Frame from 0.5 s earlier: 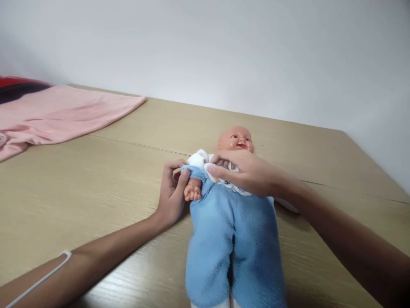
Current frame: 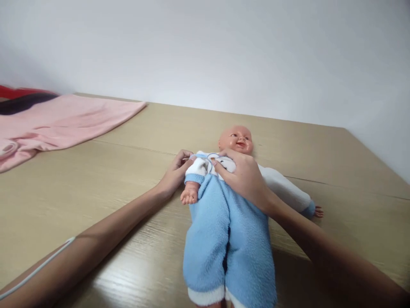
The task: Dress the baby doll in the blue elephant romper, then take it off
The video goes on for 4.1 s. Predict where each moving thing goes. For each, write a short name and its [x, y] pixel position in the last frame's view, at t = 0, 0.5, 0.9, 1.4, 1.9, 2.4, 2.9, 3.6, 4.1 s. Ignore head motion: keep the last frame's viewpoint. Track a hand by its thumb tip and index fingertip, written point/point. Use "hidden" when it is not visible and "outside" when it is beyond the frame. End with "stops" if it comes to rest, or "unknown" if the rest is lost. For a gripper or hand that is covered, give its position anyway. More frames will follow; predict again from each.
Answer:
left hand: [197, 155]/[193, 159] [213, 156]/[212, 156] [215, 154]/[212, 155] unknown
right hand: [215, 159]/[216, 158] [215, 159]/[216, 163] [224, 157]/[225, 157] [228, 163]/[230, 165] [251, 184]/[262, 183] [272, 193]/[278, 182] [298, 199]/[315, 187] [273, 185]/[281, 174] [269, 202]/[268, 187]

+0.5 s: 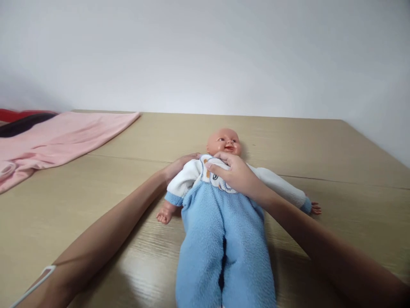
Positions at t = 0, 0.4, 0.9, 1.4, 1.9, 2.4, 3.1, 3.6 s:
right hand: [205, 164]/[207, 167] [213, 161]/[216, 161] [219, 166]/[222, 169] [244, 186]/[256, 184] [267, 194]/[273, 182] [296, 198]/[312, 184] [266, 185]/[272, 173] [264, 204]/[261, 189]

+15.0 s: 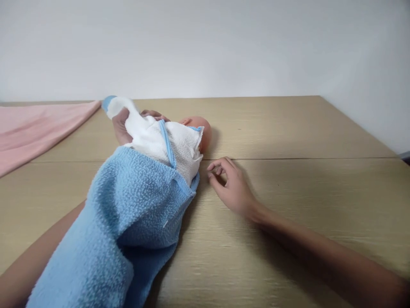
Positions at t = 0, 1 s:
baby doll in white top: [156, 164] [180, 171]
blue elephant romper: [125, 222] [161, 237]
left hand: [121, 103]/[139, 118] [168, 95]/[174, 113]
right hand: [212, 173]/[210, 171] [229, 178]/[224, 172]

